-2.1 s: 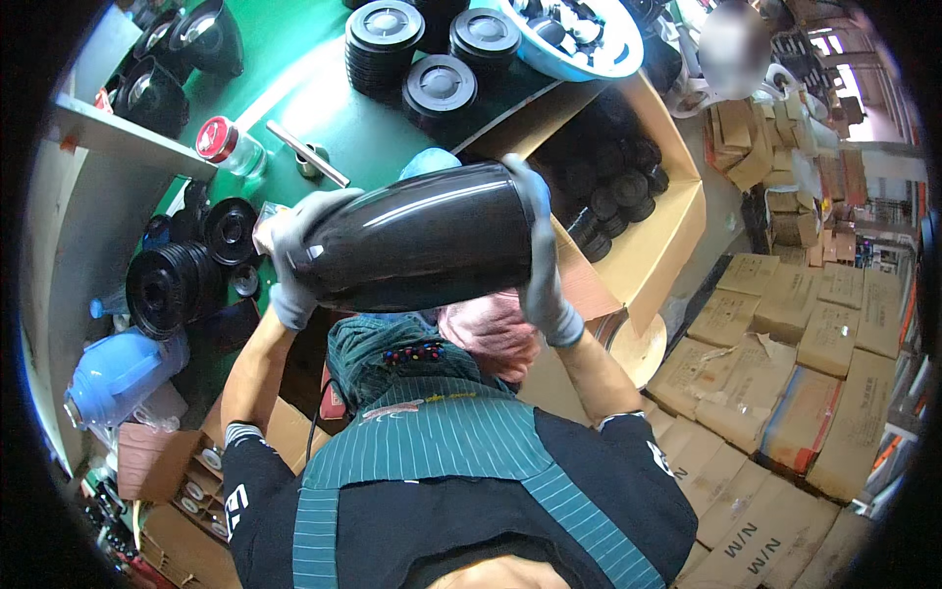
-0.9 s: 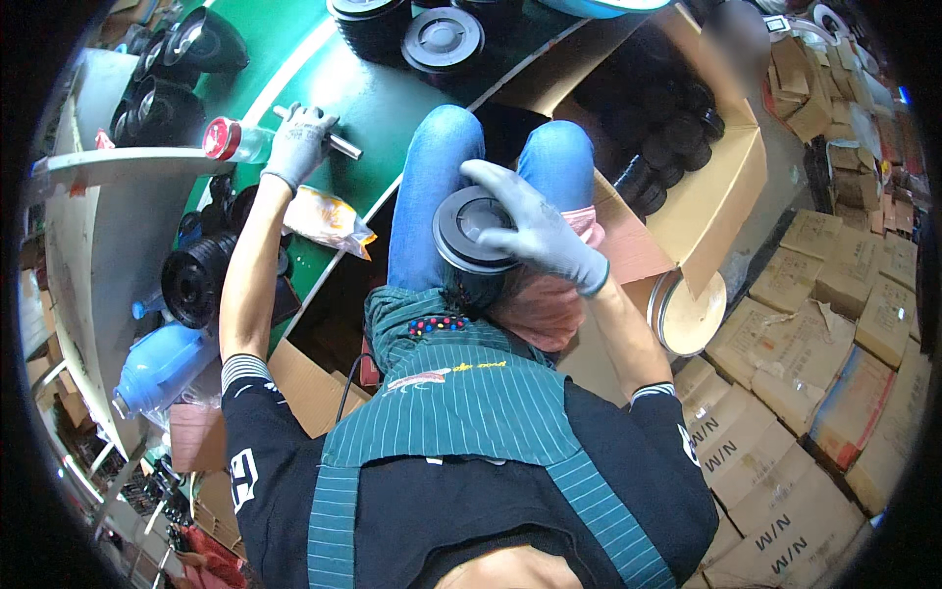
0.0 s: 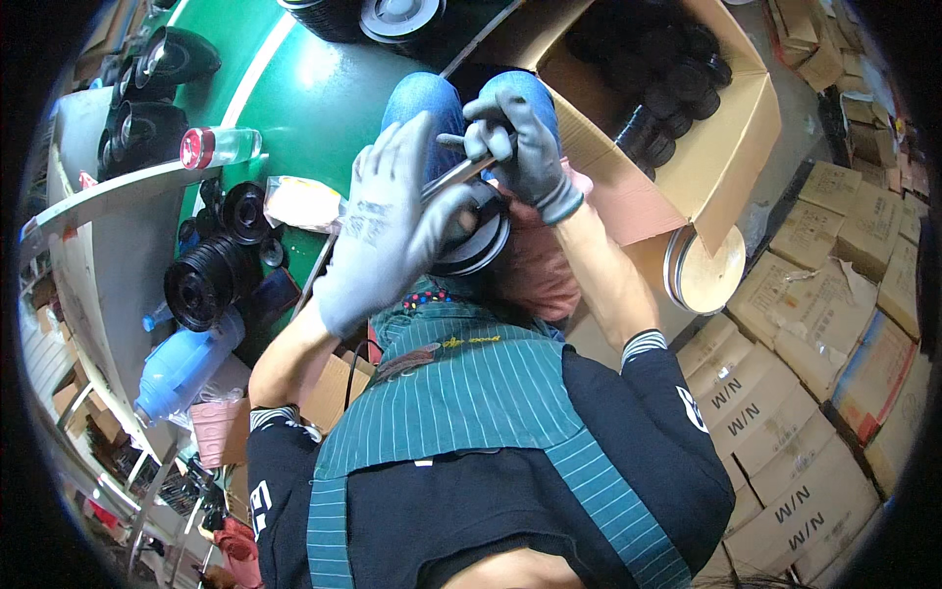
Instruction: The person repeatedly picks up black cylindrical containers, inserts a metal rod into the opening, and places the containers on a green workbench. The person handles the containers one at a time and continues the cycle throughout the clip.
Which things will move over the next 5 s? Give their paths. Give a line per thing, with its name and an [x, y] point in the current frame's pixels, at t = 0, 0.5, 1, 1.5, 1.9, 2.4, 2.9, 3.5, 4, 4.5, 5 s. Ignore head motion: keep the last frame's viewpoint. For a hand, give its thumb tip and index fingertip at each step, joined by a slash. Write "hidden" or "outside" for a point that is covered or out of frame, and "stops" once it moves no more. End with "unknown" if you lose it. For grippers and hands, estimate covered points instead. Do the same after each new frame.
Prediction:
black thermos jug: [471, 253] [471, 253] [471, 253] [471, 253] [471, 253] [471, 253] [471, 253] [471, 253] [439, 256] [467, 213] [315, 129]
metal T-handle wrench: [456, 180] [438, 206] [439, 251] [428, 220] [421, 200] [440, 204] [454, 219] [438, 223] [305, 115] [312, 125] [312, 125]
left hand: [459, 197]/[422, 118] [487, 94]/[533, 79] [422, 73]/[433, 38] [473, 208]/[445, 218] [438, 226]/[391, 240] [444, 221]/[411, 243] [459, 128]/[458, 157] [475, 135]/[473, 163] [328, 140]/[305, 124] [308, 179]/[272, 149] [281, 224]/[218, 190]
right hand: [513, 86]/[460, 115] [447, 345]/[479, 329] [469, 70]/[361, 119] [448, 52]/[368, 85] [520, 80]/[463, 69] [475, 102]/[500, 132] [522, 312]/[535, 312] [434, 379]/[468, 353] [459, 308]/[451, 211] [483, 280]/[495, 175] [450, 85]/[396, 89]

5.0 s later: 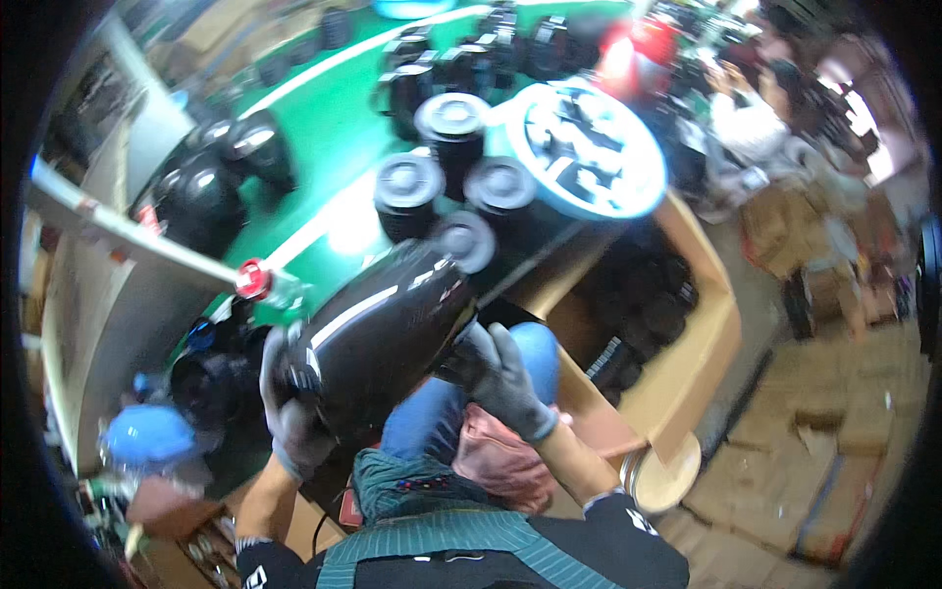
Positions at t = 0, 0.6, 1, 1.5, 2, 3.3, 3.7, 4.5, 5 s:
black thermos jug: [380, 339] [344, 127] stops
black thermos jug: [262, 150] [262, 150] [261, 155] [309, 277] [432, 402] [402, 408] [419, 414] [462, 428] [465, 420]
round black base cap: hidden [457, 243] [457, 243] [457, 243] [457, 243] [465, 404] [508, 410] [541, 416] [541, 422]
left hand: [337, 406]/[287, 350] [352, 118]/[333, 100] [255, 175]/[254, 153] [278, 317]/[285, 298] [386, 428]/[360, 374] [366, 400]/[393, 382] [369, 411]/[380, 382] [397, 391]/[400, 361] [404, 404]/[420, 375]
right hand: [489, 337]/[444, 322] [517, 357]/[465, 360] [504, 352]/[453, 358] [386, 342]/[344, 287] [485, 447]/[498, 413] [459, 465]/[462, 384] [486, 467]/[503, 383] [547, 407]/[531, 353] [544, 463]/[529, 361]

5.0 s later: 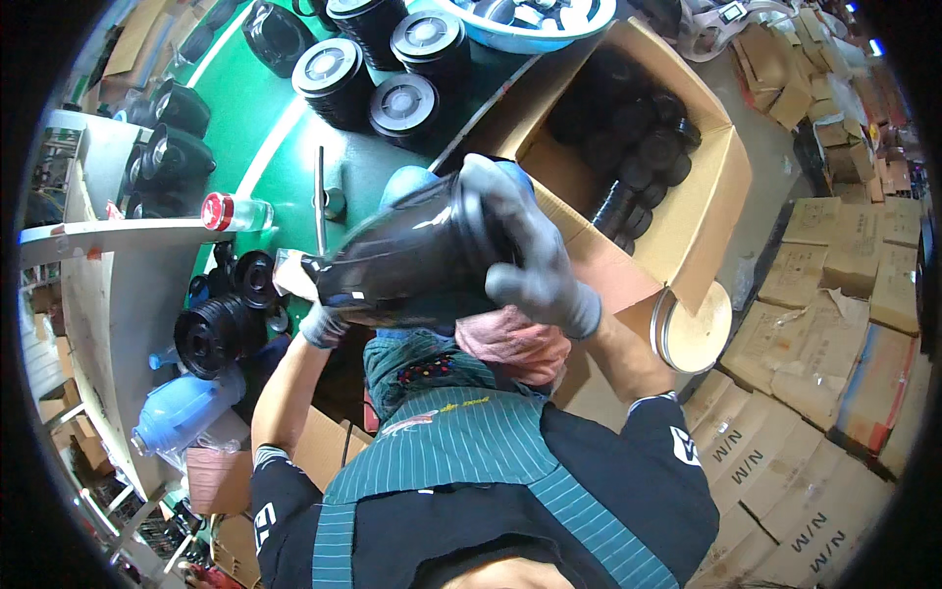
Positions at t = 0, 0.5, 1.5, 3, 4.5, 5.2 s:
black thermos jug: [409, 258] [390, 296] [409, 294] [442, 338] stops
metal T-handle wrench: [322, 202] [322, 202] [322, 202] [410, 262] [438, 307] [431, 285]
round black base cap: [483, 236] [470, 281] [492, 274] [434, 319] stops
left hand: [372, 272]/[387, 240] [338, 280]/[345, 253] [366, 291]/[364, 245] [531, 351]/[496, 245] [395, 182]/[402, 164] [410, 262]/[414, 274]
right hand: [496, 287]/[467, 175] [478, 350]/[472, 204] [478, 274]/[473, 209] [381, 201]/[362, 207] [448, 197]/[391, 204] [449, 275]/[475, 283]

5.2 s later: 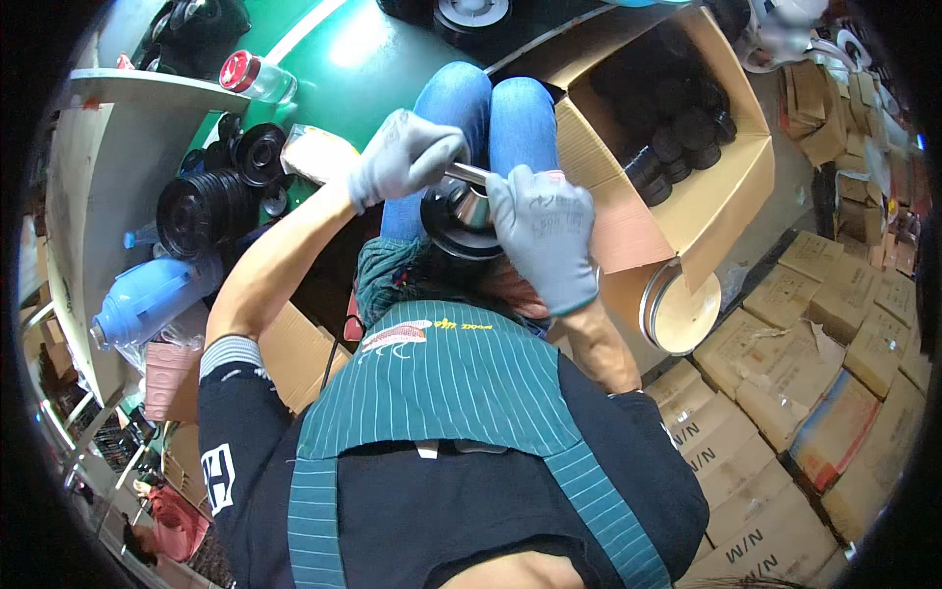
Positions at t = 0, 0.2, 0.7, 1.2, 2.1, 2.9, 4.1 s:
black thermos jug: [462, 243] [462, 243] [473, 224] [519, 154] outside outside outside
black thermos jug: hidden hidden hidden outside outside hidden [366, 161]
metal T-handle wrench: [468, 180] [479, 175] [414, 85] [377, 74] stops
round black base cap: [464, 218] [464, 218] [479, 192] [577, 109] hidden hidden hidden
left hand: [456, 147]/[452, 164] [466, 122]/[473, 145] [399, 106]/[395, 91] [379, 118]/[346, 81] outside unknown
right hand: [494, 171]/[516, 188] [485, 183]/[527, 200] [472, 243]/[515, 169] [574, 179]/[594, 133] [495, 137]/[454, 160] [442, 89]/[420, 80] [451, 42]/[460, 18]

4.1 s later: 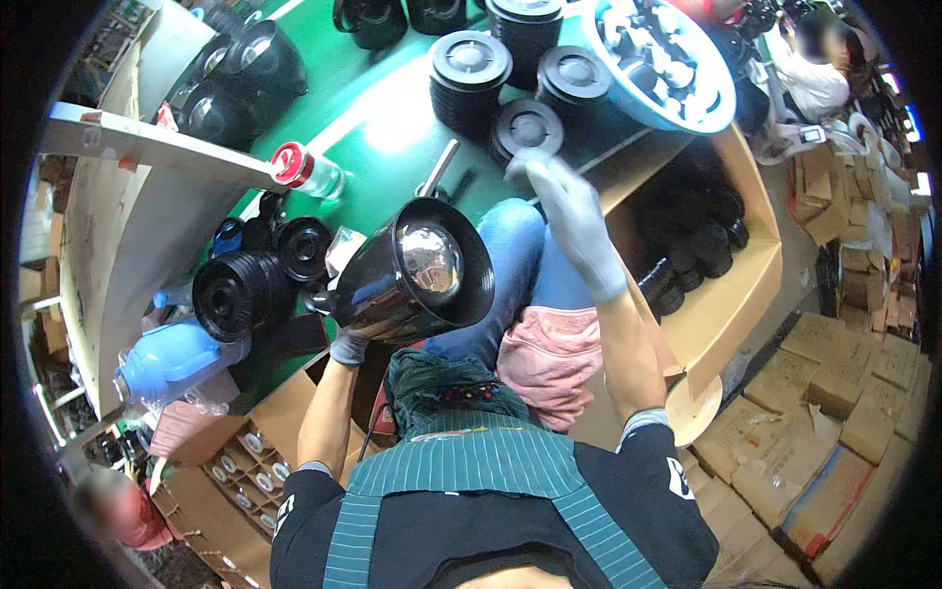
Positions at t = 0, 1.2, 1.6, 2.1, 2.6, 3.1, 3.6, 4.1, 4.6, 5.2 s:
black thermos jug: [409, 275] [461, 311] [480, 336] [474, 334] [481, 327] [479, 332] [553, 347] [551, 318] [526, 335] [500, 344]
round black base cap: [527, 130] [553, 338] [573, 330] [568, 341] [575, 321] [580, 324] [615, 333] [646, 341] [627, 346] [570, 378]
left hand: [391, 288]/[397, 261] [397, 292]/[415, 277] [400, 317]/[409, 283] [408, 311]/[411, 276] [399, 302]/[408, 267] [415, 306]/[422, 270] [483, 378]/[512, 317] [509, 361]/[500, 301] [465, 346]/[467, 284] [411, 285]/[445, 266]
right hand: [512, 191]/[521, 160] [521, 400]/[545, 305] [571, 353]/[567, 283] [597, 338]/[576, 275] [586, 294]/[538, 274] [592, 308]/[567, 263] [618, 319]/[580, 284] [649, 331]/[636, 281] [597, 349]/[608, 280] [545, 414]/[607, 305]

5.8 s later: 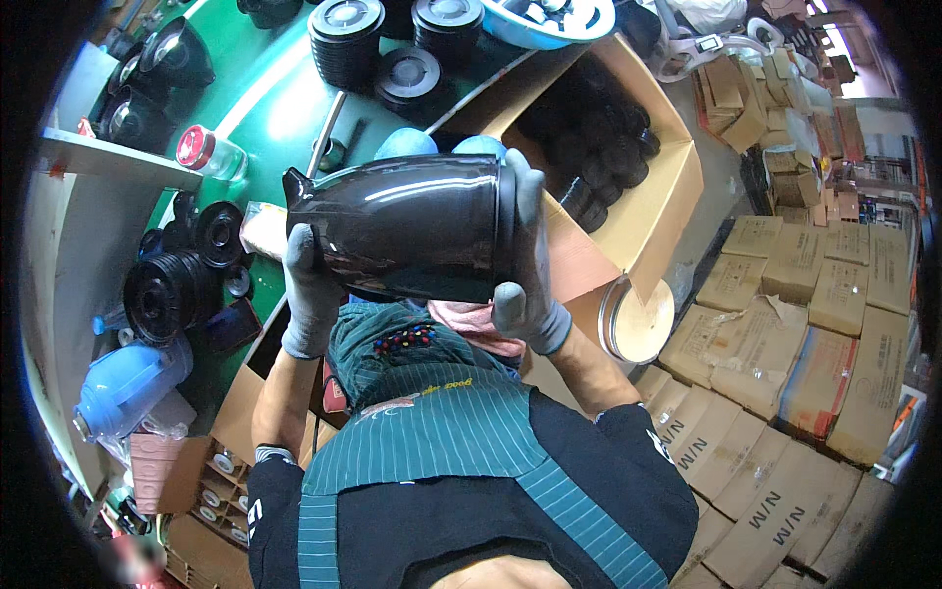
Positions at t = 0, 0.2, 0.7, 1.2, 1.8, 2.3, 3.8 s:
black thermos jug: [405, 228] [411, 230] [458, 231] [436, 271] [429, 295] stops
metal T-handle wrench: [327, 143] [327, 143] [327, 143] [323, 143] [460, 207] [442, 236] hidden
round black base cap: [508, 228] [537, 227] [534, 166] [435, 242] [431, 269] stops
left hand: [301, 231]/[326, 207] [316, 252]/[314, 216] [417, 299]/[393, 247] [324, 160]/[303, 139] [447, 269]/[450, 197] [390, 235]/[389, 206] [457, 252]/[434, 251]
right hand: [502, 294]/[520, 166] [515, 275]/[522, 179] [552, 159]/[497, 158] [436, 275]/[436, 193] [477, 144]/[439, 142] [479, 180]/[443, 184] [477, 121]/[398, 128]

